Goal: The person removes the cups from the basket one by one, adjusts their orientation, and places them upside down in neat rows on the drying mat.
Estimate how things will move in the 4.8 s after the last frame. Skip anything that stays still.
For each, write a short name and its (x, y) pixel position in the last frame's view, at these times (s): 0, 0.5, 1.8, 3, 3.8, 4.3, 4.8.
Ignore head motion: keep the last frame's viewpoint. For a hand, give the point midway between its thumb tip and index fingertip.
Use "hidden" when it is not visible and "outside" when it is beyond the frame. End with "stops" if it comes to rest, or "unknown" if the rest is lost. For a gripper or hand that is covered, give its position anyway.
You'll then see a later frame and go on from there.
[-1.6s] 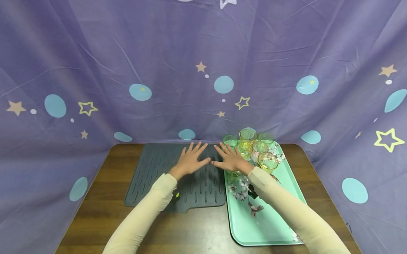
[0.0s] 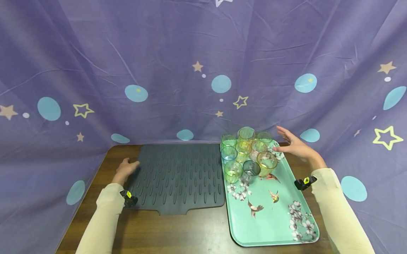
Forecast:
amber glass cup: (266, 164) (266, 164) (267, 164) (268, 165) (274, 147) (253, 127) (218, 127)
left hand: (127, 160) (131, 165) (130, 170) stops
right hand: (271, 138) (272, 155) (266, 163) (265, 164) (274, 145) (251, 123) (212, 127)

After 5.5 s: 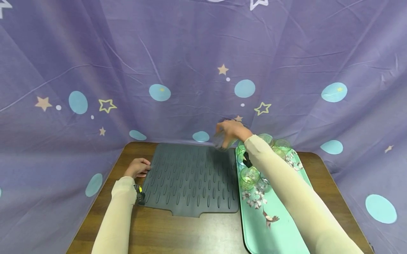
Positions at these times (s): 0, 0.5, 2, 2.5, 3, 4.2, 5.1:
amber glass cup: (223, 134) (222, 146) (224, 151) stops
right hand: (216, 139) (215, 146) (216, 153) (213, 150) (217, 140) (283, 143) (279, 157)

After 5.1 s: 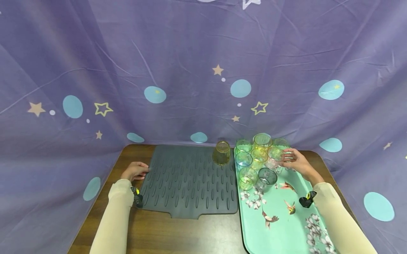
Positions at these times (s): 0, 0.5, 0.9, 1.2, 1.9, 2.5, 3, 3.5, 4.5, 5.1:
pink glass cup: (274, 158) (277, 159) (279, 162) (280, 163) (280, 165) (281, 168) (287, 164) (291, 151) (261, 124) (229, 129)
right hand: (277, 157) (274, 159) (271, 160) (272, 161) (276, 166) (278, 166) (285, 161) (287, 148) (259, 120) (223, 128)

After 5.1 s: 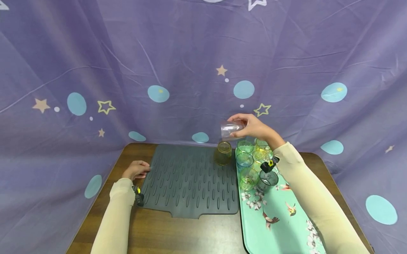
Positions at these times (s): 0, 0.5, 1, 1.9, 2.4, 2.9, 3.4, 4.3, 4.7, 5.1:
pink glass cup: (232, 130) (211, 133) (204, 141) (207, 153) stops
right hand: (226, 129) (206, 132) (198, 141) (199, 151) (200, 154) (199, 154) (198, 151) (262, 128) (286, 135) (287, 142)

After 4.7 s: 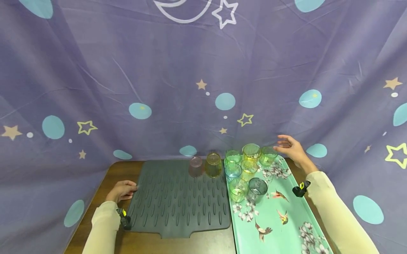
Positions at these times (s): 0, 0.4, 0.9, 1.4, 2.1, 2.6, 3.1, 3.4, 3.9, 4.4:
light green glass cup: (268, 156) (268, 156) (268, 156) (267, 157) (266, 159) (269, 165) (270, 168) (273, 165) (276, 144) (262, 132)
right hand: (271, 141) (273, 149) (268, 152) (266, 154) (265, 157) (266, 162) (269, 165) (271, 159) (275, 140) (262, 125)

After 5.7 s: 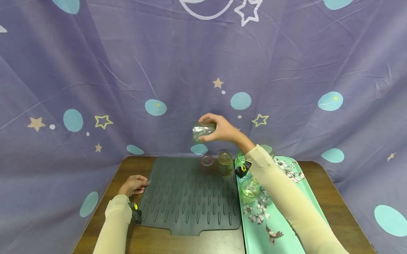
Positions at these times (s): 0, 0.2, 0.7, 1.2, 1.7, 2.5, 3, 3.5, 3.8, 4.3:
light green glass cup: (203, 131) (194, 137) (186, 149) (186, 159) (186, 163) (190, 166) stops
right hand: (195, 131) (185, 138) (178, 152) (179, 160) (178, 164) (181, 166) (182, 167) (181, 161) (190, 154) (238, 145)

